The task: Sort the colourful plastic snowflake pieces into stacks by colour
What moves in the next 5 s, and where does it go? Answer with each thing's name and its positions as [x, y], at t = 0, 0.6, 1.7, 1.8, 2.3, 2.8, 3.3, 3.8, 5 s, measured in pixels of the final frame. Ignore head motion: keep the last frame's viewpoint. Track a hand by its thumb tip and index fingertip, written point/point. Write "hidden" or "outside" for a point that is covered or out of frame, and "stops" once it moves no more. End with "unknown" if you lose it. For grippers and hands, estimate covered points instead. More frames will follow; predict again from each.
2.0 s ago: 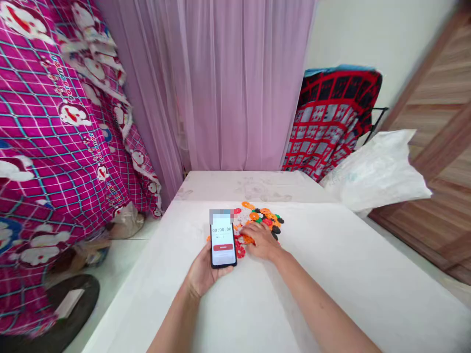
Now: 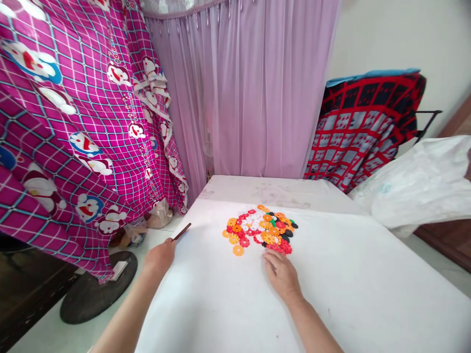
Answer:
smartphone in brown case: [180, 232] [180, 250] stops
red snowflake piece: hidden hidden [287, 255] [288, 259] [248, 258] [251, 258] [253, 244] [256, 239] [255, 245]
red snowflake piece: hidden hidden [275, 257] [275, 257] [275, 257] [275, 257] [273, 254] [273, 241] [255, 245]
left hand: [177, 241]/[175, 244] [228, 254]/[220, 239] [245, 257]/[246, 251] [245, 256]/[246, 251] [241, 252]/[245, 246] [250, 263]/[248, 251] [253, 248]/[251, 240] [255, 244]/[254, 236] [245, 248]/[250, 245]
right hand: [268, 260]/[262, 257] [267, 246]/[275, 235] [291, 258]/[286, 251] [289, 260]/[285, 255] [250, 255]/[245, 254] [274, 265]/[280, 257] [272, 260]/[275, 253] [270, 246]/[273, 238] [256, 250]/[258, 243]

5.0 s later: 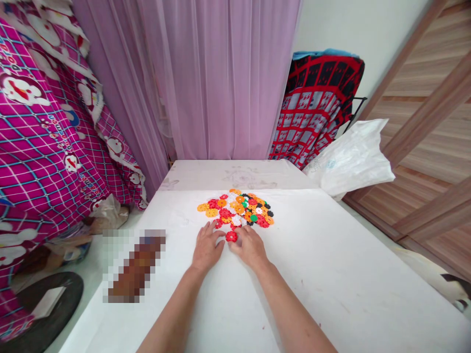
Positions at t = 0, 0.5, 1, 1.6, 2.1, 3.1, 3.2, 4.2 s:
green snowflake piece: [254, 218] [254, 218] [254, 218] [254, 218] [248, 231] stops
left hand: [220, 241]/[225, 236] [208, 234]/[215, 230] [200, 229]/[205, 225] stops
right hand: [231, 240]/[233, 233] [241, 232]/[241, 231] [237, 231]/[240, 225] [253, 223]/[255, 215] [249, 233]/[249, 230] [250, 222]/[251, 215] [254, 220]/[253, 216] [232, 235]/[231, 233]

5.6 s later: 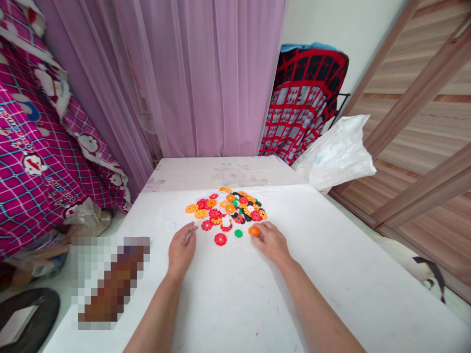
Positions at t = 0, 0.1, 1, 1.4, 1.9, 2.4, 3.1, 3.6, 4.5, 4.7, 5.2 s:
orange snowflake piece: [263, 213] [263, 213] [263, 213] [262, 214] [253, 230] stops
red snowflake piece: hidden hidden [256, 216] [256, 216] [256, 216] [256, 216] [257, 216] [258, 217] [221, 239] stops
right hand: [254, 235]/[252, 228] [253, 236]/[250, 227] [266, 222]/[267, 214] [261, 218]/[262, 215] [254, 236]/[254, 230] [253, 235]/[252, 230] [255, 220]/[254, 216] [256, 219]/[257, 216] [222, 242]/[221, 237] [222, 243]/[221, 238] [249, 224]/[248, 223]

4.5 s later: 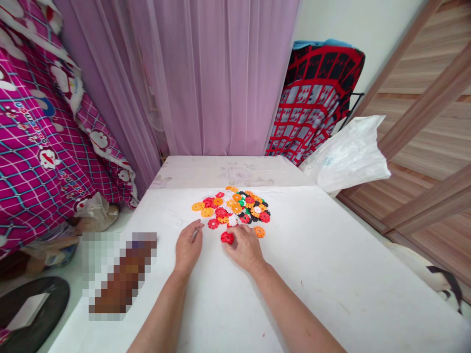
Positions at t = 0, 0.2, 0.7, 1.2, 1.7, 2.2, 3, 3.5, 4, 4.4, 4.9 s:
red snowflake piece: hidden hidden hidden [264, 217] [237, 229] [227, 237] [226, 237] [226, 237] [226, 237] [226, 237] hidden
red snowflake piece: [213, 224] [213, 224] [213, 224] [213, 224] [213, 224] [213, 224] [213, 224] [213, 228] [209, 229] [216, 229] [225, 235]
left hand: [199, 231]/[203, 226] [199, 230]/[203, 226] [199, 230]/[203, 226] [199, 231]/[203, 227] [199, 231]/[203, 226] [199, 230]/[203, 226] [214, 227]/[209, 220] [215, 231]/[208, 228] [211, 233]/[208, 227] [217, 235]/[215, 227] [226, 241]/[225, 234]
right hand: [228, 240]/[227, 235] [228, 241]/[227, 236] [256, 224]/[255, 223] [262, 219]/[264, 217] [239, 234]/[239, 226] [229, 240]/[227, 236] [252, 236]/[250, 237] [263, 229]/[262, 232] stops

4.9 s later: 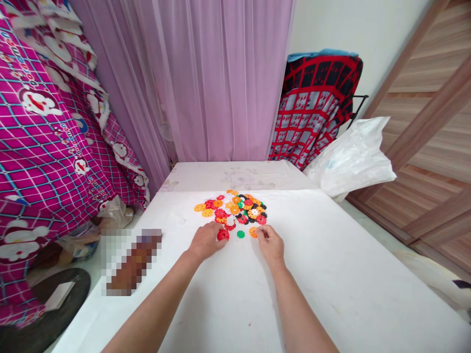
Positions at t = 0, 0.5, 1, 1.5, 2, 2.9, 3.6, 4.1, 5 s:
red snowflake piece: [222, 234] [223, 236] [213, 232] [214, 233] [214, 234] [214, 233] [216, 235] [220, 237] [223, 238]
left hand: [223, 239]/[223, 233] [225, 241]/[224, 227] [215, 236]/[214, 223] [207, 232]/[206, 223] [212, 239]/[211, 225] [212, 239]/[211, 225] [214, 241]/[214, 225] [217, 243]/[218, 226] [214, 234]/[213, 222]
right hand: [258, 230]/[257, 232] [256, 231]/[255, 234] [257, 230]/[256, 233] [234, 228]/[236, 224] [247, 230]/[246, 224] [259, 235]/[259, 225] [243, 236]/[241, 233] [242, 234]/[240, 235] [254, 221]/[251, 220]

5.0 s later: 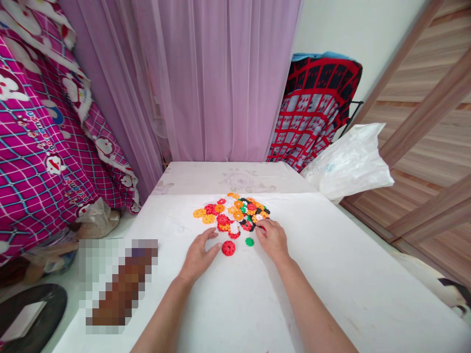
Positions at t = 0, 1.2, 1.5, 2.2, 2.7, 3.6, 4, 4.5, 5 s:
orange snowflake piece: hidden [267, 239] [267, 239] [261, 234] [258, 231] [264, 223] stops
left hand: [218, 244]/[215, 229] [199, 232]/[199, 226] stops
right hand: [259, 227]/[255, 226] [219, 209]/[221, 202] [219, 234]/[217, 233] [270, 242]/[265, 232] [255, 236]/[253, 228] [263, 227]/[262, 217] stops

